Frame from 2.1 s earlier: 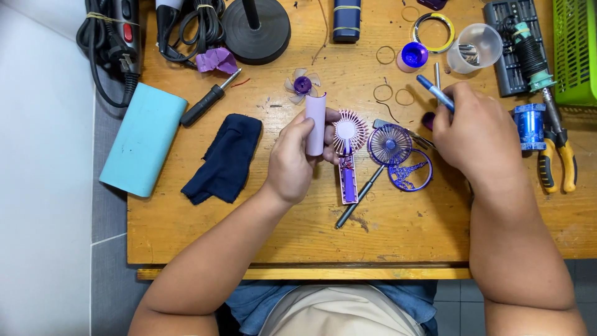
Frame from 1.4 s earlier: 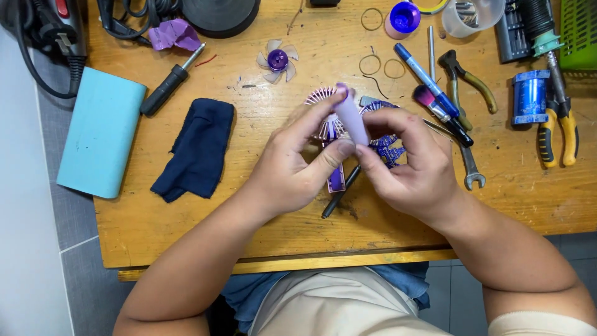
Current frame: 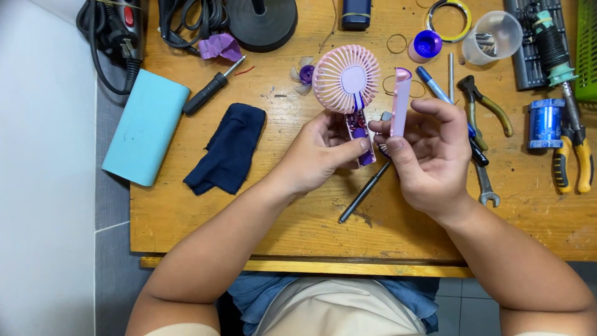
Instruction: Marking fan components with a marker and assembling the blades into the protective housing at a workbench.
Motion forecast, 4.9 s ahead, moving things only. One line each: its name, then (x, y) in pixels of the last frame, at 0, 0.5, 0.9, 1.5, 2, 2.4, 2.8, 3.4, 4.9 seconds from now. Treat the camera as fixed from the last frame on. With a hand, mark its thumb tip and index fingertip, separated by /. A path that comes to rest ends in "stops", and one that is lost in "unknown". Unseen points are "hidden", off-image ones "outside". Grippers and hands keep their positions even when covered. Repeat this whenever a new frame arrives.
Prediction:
lilac handle cover: (400, 105) (383, 124) (379, 128) (376, 129) (373, 129) (372, 130) (372, 129) (373, 132) (363, 148)
pink handheld fan body: (350, 96) (338, 90) (333, 90) (336, 91) (338, 89) (341, 91) (341, 92) (345, 91) (354, 105)
left hand: (368, 142)/(361, 121) (364, 137)/(368, 122) (358, 135)/(368, 126) (363, 138)/(369, 110) (362, 138)/(365, 119) (365, 140)/(367, 120) (364, 141)/(365, 121) (367, 142)/(365, 119) (371, 149)/(381, 128)
right hand: (389, 141)/(414, 110) (379, 159)/(413, 122) (378, 152)/(401, 136) (379, 152)/(394, 135) (379, 153)/(392, 132) (379, 154)/(389, 129) (379, 153)/(386, 129) (376, 161)/(383, 128) (370, 167)/(368, 141)

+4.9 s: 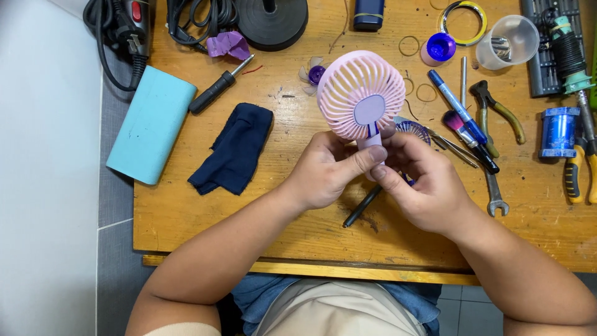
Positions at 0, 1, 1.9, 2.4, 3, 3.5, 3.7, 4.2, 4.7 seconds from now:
pink handheld fan body: (364, 108) (362, 106) (361, 110) (339, 110) (319, 101) (351, 115) (350, 123) (365, 108) (377, 116)
left hand: (381, 154)/(391, 133) (370, 141)/(380, 133) (373, 148)/(388, 128) (361, 142)/(378, 116) (356, 137)/(345, 136) (378, 152)/(354, 168) (384, 150)/(388, 125) (360, 146)/(363, 141) (364, 151)/(362, 156)
right hand: (378, 172)/(377, 145) (376, 167)/(380, 149) (376, 164)/(386, 152) (372, 164)/(391, 144) (381, 181)/(403, 138) (392, 171)/(405, 135) (395, 174)/(405, 136) (421, 155)/(427, 120) (413, 164)/(420, 127)

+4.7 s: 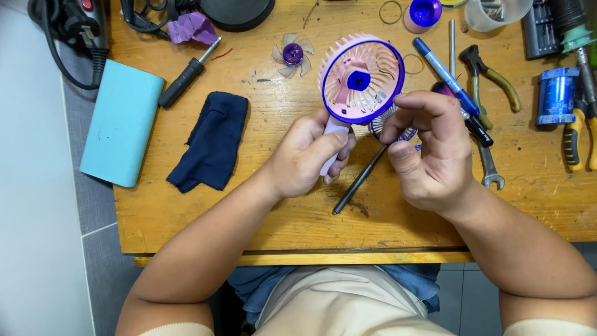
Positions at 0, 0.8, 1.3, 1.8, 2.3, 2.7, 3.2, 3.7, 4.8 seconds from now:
pink handheld fan body: (356, 94) (370, 111) (377, 100) (397, 84) (393, 94) (358, 111) (347, 120) (347, 123) (349, 126)
left hand: (345, 135)/(344, 140) (349, 141)/(372, 149) (366, 143)/(373, 160) (368, 150)/(381, 141) (372, 154)/(379, 158) (342, 129)/(329, 65) (345, 123)/(336, 73) (346, 126)/(335, 75) (350, 128)/(339, 76)
right hand: (395, 146)/(402, 103) (369, 147)/(362, 143) (373, 137)/(363, 136) (386, 123)/(376, 127) (376, 133)/(371, 142) (354, 153)/(355, 147) (355, 161)/(349, 150) (356, 163)/(347, 145) (350, 165)/(353, 175)

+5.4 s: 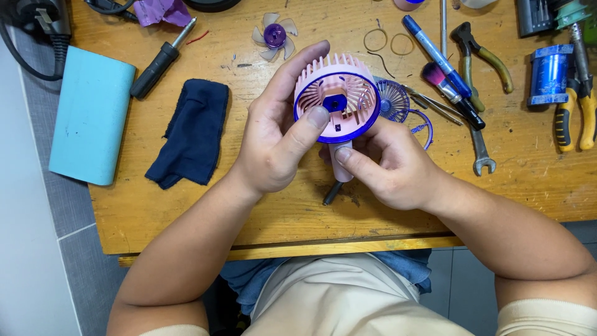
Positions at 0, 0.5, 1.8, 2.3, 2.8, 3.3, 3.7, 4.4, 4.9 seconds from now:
pink handheld fan body: (338, 111) (348, 98) (336, 108) (343, 104) (344, 102) (344, 102) (336, 102) (330, 118) (324, 115)
round purple spoked grille: (389, 103) (389, 103) (389, 103) (389, 103) (389, 103) (389, 103) (389, 103) (389, 103) (403, 93)
left hand: (325, 112)/(324, 46) (323, 122)/(318, 38) (336, 114)/(320, 61) (321, 112)/(316, 47) (322, 109)/(315, 44) (324, 107)/(316, 44) (322, 91)/(321, 42) (334, 106)/(317, 70) (279, 57)/(265, 8)
right hand: (336, 151)/(340, 160) (341, 140)/(336, 153) (338, 148)/(338, 156) (341, 142)/(336, 151) (340, 142)/(338, 155) (341, 142)/(339, 156) (353, 130)/(348, 154) (367, 131)/(388, 69) (394, 78)/(390, 62)

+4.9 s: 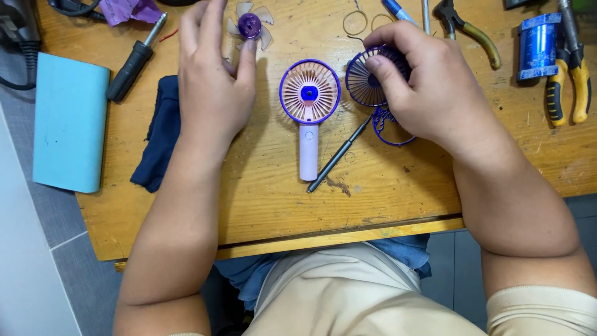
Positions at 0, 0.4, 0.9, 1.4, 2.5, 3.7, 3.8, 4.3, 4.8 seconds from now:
clear fan blade with purple hub: (249, 25) (250, 24) (327, 104) (320, 112) (377, 91) (370, 94) (377, 90) (369, 87) (346, 90)
dark navy cloth: (160, 133) (160, 133) (160, 133) (190, 122) (327, 124) (327, 122) (331, 118) (333, 130) (312, 98)
round purple spoked grille: (376, 77) (359, 74) stops
left hand: (252, 48)/outside (248, 37)/(242, 18) (270, 115)/(254, 116) (186, 128)/(189, 137) (222, 78)/(219, 25) outside outside (340, 128)/(328, 93) (298, 108)/(294, 102)
right hand: (373, 62)/(368, 45) (353, 69)/(356, 40) (339, 109)/(336, 87) (332, 115)/(326, 98) (353, 111)/(371, 71) (354, 110)/(367, 78) (364, 103)/(374, 72) (364, 105)/(371, 40) (362, 98)/(358, 81)

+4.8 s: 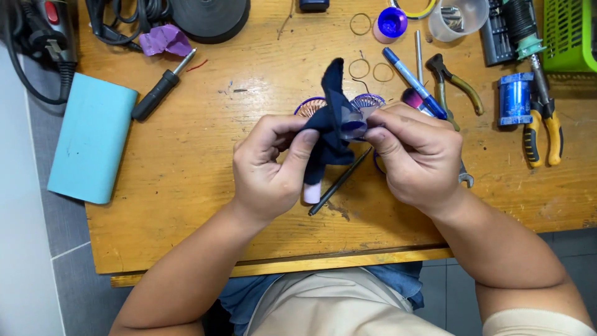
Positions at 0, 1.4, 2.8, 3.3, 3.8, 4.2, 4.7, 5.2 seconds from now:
clear fan blade with purple hub: (354, 124) (341, 139) (355, 151) (362, 138) (351, 146) (350, 150) (348, 150) (342, 134)
dark navy cloth: (327, 129) (310, 152) (334, 161) (336, 152) (340, 165) (330, 166) (335, 179) (335, 165)
left hand: (314, 136)/(311, 131) (337, 170)/(328, 119) (328, 158)/(330, 153) (324, 153)/(335, 138) (316, 160)/(338, 140) (312, 155)/(320, 152) (330, 163)/(328, 151) (316, 138)/(321, 132)
right hand: (368, 131)/(364, 117) (355, 147)/(356, 150) (355, 158)/(354, 141) (365, 139)/(368, 127) (353, 144)/(359, 138) (348, 155)/(350, 141) (343, 155)/(345, 149) (349, 145)/(354, 127)

